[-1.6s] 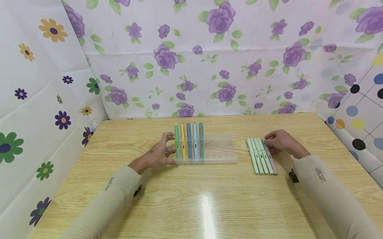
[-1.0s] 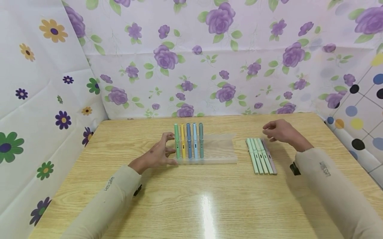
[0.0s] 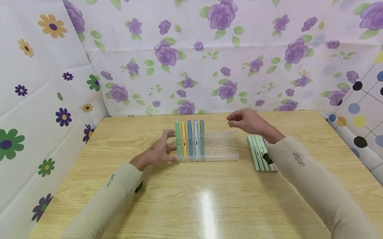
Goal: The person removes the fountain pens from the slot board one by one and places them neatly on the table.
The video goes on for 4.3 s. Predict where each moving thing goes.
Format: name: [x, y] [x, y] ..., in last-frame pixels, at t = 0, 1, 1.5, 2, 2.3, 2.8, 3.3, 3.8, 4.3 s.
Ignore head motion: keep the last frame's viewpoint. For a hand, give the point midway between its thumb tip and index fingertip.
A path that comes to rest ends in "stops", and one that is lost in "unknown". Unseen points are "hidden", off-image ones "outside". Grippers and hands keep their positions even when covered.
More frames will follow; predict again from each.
dark teal fountain pen: [202, 137] [202, 137] [202, 137] [203, 138] [207, 135] [223, 133] [237, 133] [250, 133] [260, 134]
right hand: [225, 121] [204, 123] [200, 124] [201, 125] [205, 120] [218, 116] [231, 115] [242, 115] [252, 116]

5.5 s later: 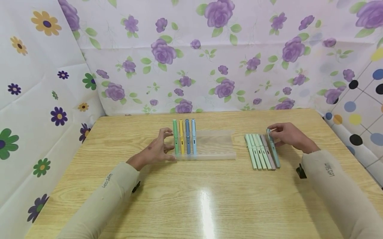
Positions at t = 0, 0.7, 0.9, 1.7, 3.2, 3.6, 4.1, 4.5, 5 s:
light blue fountain pen: [194, 137] [194, 137] [194, 137] [194, 137] [194, 137] [194, 137] [195, 136] [196, 136] [211, 135]
right hand: [264, 130] [263, 135] [263, 135] [255, 121] [205, 120] [195, 121] [191, 123] [195, 122] [207, 117]

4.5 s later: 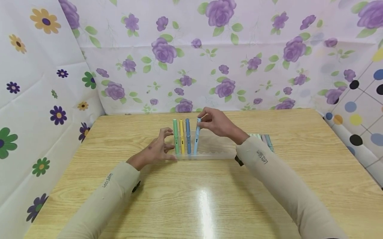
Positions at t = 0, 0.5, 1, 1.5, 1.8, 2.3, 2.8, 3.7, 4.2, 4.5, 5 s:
light blue fountain pen: [197, 136] [212, 134] [230, 133] [250, 132] [260, 134] [272, 139] [280, 146] [279, 152] [278, 153] [276, 149] [276, 149]
right hand: [196, 122] [208, 117] [224, 115] [240, 114] [249, 115] [261, 120] [268, 128] [268, 136] [268, 134] [267, 126] [244, 114]

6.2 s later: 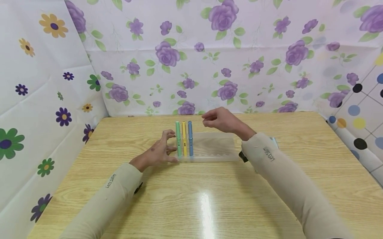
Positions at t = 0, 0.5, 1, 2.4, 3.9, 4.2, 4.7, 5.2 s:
dark blue fountain pen: [190, 138] [190, 138] [192, 139] [228, 137] [277, 145] [283, 149] [287, 155] [286, 156]
right hand: [201, 120] [191, 124] [190, 125] [223, 118] [267, 125] [273, 130] [275, 136] [275, 138]

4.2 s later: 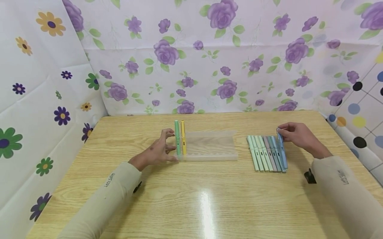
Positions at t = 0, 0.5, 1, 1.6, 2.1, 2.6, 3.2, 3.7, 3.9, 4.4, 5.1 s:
dark blue fountain pen: [282, 148] [287, 155] [285, 155] [286, 155] [286, 156] [282, 151] stops
right hand: [272, 129] [275, 135] [274, 137] [273, 137] [274, 137] [266, 123] [233, 118] [213, 119] [206, 121] [194, 124] [182, 123]

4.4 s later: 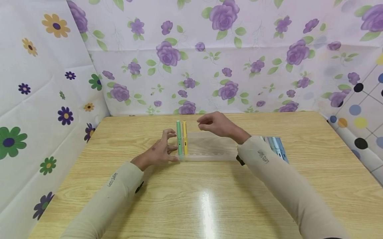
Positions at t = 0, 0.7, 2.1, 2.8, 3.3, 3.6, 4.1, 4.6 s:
yellow fountain pen: [185, 138] [185, 138] [213, 133] [244, 134] [268, 137] [278, 141] [288, 145] [292, 155]
right hand: [196, 124] [183, 124] [209, 115] [238, 116] [259, 118] [268, 122] [276, 127] [279, 136]

